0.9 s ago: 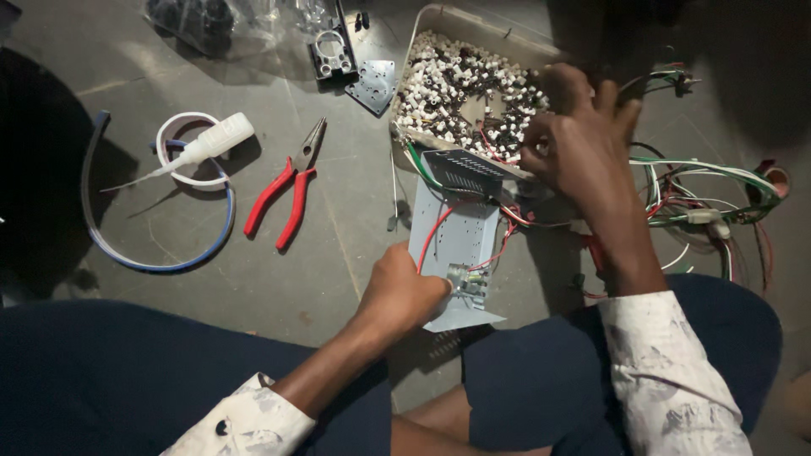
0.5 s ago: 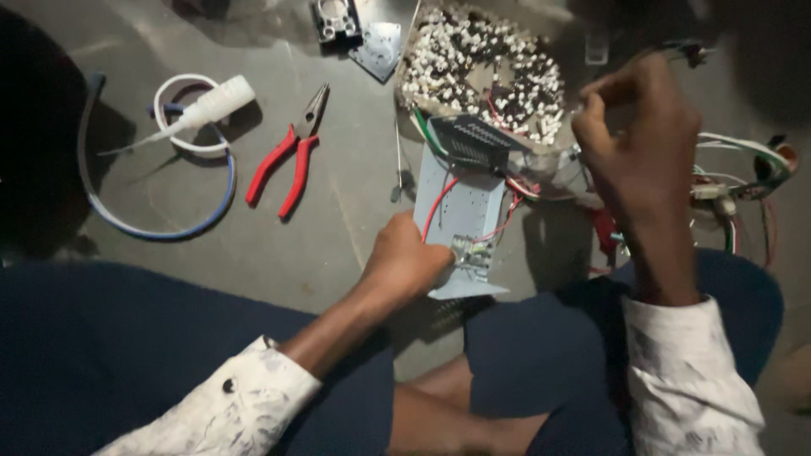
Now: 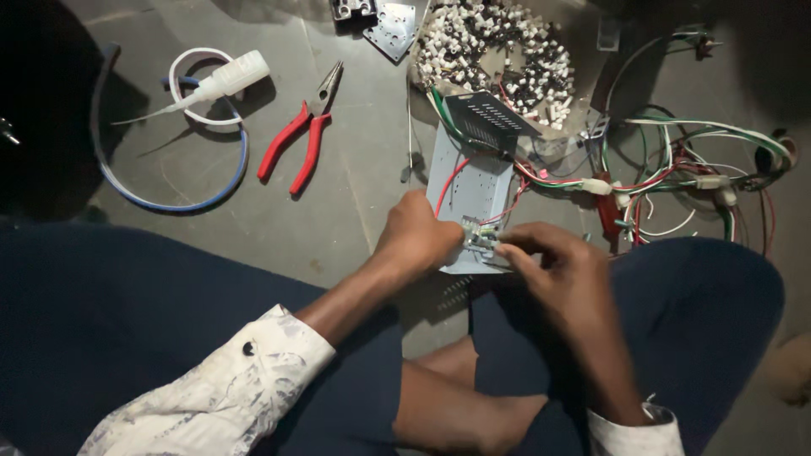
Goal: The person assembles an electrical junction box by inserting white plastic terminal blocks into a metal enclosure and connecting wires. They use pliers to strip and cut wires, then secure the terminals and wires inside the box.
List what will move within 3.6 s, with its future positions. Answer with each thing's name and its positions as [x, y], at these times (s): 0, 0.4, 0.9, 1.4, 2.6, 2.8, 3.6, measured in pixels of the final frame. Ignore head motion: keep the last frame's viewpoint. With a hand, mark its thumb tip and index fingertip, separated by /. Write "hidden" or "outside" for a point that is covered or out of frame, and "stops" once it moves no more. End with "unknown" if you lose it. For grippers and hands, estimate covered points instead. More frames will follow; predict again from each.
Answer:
small white plastic terminal piece: [495, 241] [475, 244] [468, 238] [470, 239] [487, 235] stops
right hand: [503, 253]/[507, 239] [483, 250]/[488, 235] [496, 264]/[479, 237] [481, 247]/[486, 233] [520, 271]/[497, 237] [523, 268]/[498, 238] [520, 262]/[495, 231]

